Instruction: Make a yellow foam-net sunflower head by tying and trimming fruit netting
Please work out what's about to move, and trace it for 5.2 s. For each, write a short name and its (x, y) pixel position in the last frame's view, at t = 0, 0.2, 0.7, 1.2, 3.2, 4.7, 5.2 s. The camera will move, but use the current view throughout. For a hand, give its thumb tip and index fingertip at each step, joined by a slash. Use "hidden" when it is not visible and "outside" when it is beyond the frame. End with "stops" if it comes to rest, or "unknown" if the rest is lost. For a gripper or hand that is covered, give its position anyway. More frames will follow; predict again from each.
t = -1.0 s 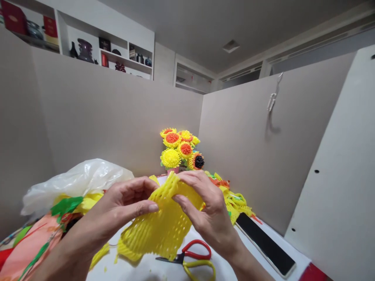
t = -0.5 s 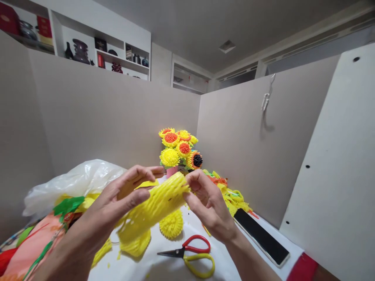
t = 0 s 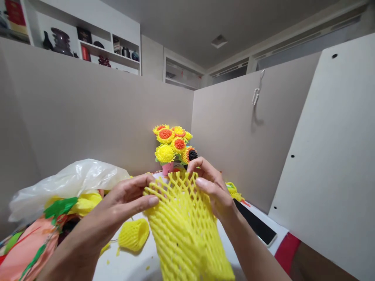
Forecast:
large yellow foam net sleeve: (183, 228) (182, 227) (171, 200) (175, 176) (188, 208) (168, 274) (189, 257)
left hand: (164, 196)/(168, 186) (153, 195)/(153, 189) (154, 189)/(147, 182) (158, 184)/(158, 170) (173, 267)/(162, 223) (178, 279)/outside outside/(179, 278)
right hand: (195, 179)/(190, 175) (197, 172)/(196, 168) (188, 182)/(193, 166) (182, 182)/(190, 144) (177, 189)/(168, 185) outside/(188, 232) (194, 236)/(182, 228)

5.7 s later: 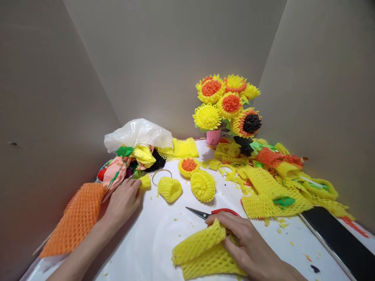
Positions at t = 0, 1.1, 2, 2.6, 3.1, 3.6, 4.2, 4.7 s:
large yellow foam net sleeve: (206, 251) (229, 226) (245, 187) (248, 186) (250, 185) (249, 188) (248, 188) (250, 184)
cup-shaped yellow foam net piece: (170, 189) (170, 189) (170, 188) (152, 196) (132, 205) stops
all-yellow foam flower head: (203, 186) (203, 186) (203, 186) (203, 186) (203, 186) (206, 186) (172, 144) (175, 147)
left hand: (145, 189)/(142, 191) (190, 232)/(192, 233) (168, 187)/(174, 172) unknown
right hand: (225, 237)/(208, 228) (235, 209)/(228, 191) (255, 183)/(258, 169) (262, 182)/(262, 168) (263, 181)/(265, 167) (263, 183)/(263, 169) (260, 182)/(260, 168) (264, 181)/(262, 169)

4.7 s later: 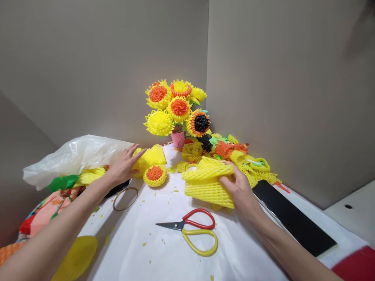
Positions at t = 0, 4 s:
large yellow foam net sleeve: (209, 182) (186, 166)
all-yellow foam flower head: (138, 160) (134, 171)
red and yellow handled scissors: (187, 227) (136, 255)
left hand: (140, 168)/(145, 151) (127, 264)/(134, 249)
right hand: (218, 176)/(217, 165) (198, 167)/(196, 155)

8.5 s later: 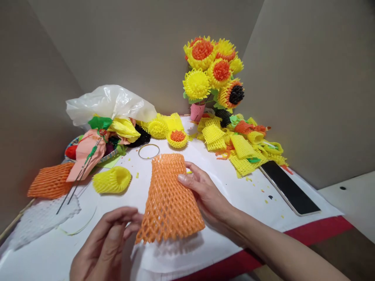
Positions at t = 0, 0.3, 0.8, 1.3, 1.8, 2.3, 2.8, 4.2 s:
orange foam net sleeve: (169, 199) (162, 211) (158, 213) (157, 224) (158, 231) (160, 222) (150, 218) (229, 214)
left hand: (125, 216)/(131, 205) (147, 203)/(148, 191) (149, 206)/(147, 195) (142, 216)/(139, 199) (143, 217)/(145, 215) (148, 210)/(147, 201) (136, 204)/(132, 189) (225, 180)/(217, 179)
right hand: (178, 176)/(175, 165) (167, 195)/(165, 176) (162, 212)/(151, 197) (168, 207)/(152, 201) (175, 208)/(152, 221) (175, 203)/(152, 206) (170, 217)/(149, 216) (259, 191)/(232, 183)

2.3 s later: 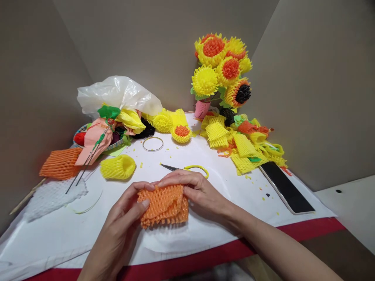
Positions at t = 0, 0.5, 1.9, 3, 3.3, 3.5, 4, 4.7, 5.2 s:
orange foam net sleeve: (163, 205) (155, 200) (229, 201) (201, 184) (202, 184) (203, 184) (205, 190) (212, 185) (210, 186)
left hand: (153, 194)/(152, 187) (143, 187)/(138, 175) (227, 171)/(219, 172) (207, 183)/(208, 177) (207, 185)/(207, 188) (213, 186)/(208, 188) (216, 192)/(208, 204) (213, 183)/(213, 180) (211, 182)/(212, 176)
right hand: (178, 190)/(158, 190) (174, 199)/(155, 198) (258, 183)/(234, 175) (206, 158)/(203, 153) (208, 156)/(205, 144) (206, 163)/(205, 147) (217, 177)/(204, 149) (219, 162)/(207, 163) (213, 163)/(206, 160)

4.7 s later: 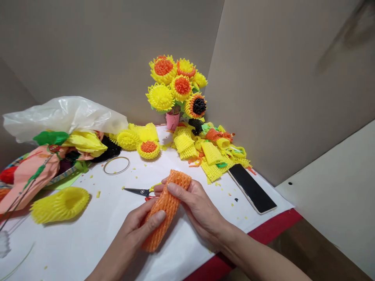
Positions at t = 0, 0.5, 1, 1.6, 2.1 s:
red and yellow handled scissors: (148, 193) (148, 193) (156, 201) (173, 192) (182, 201)
orange foam net sleeve: (166, 210) (165, 212) (133, 195) (121, 188) (131, 188)
left hand: (167, 208)/(174, 201) (165, 206)/(172, 197) (138, 189)/(142, 189) (124, 181)/(124, 185) (133, 183)/(131, 183)
right hand: (168, 183)/(160, 184) (164, 185)/(162, 180) (160, 199)/(156, 194) (177, 201)/(176, 187) (189, 225)/(174, 200)

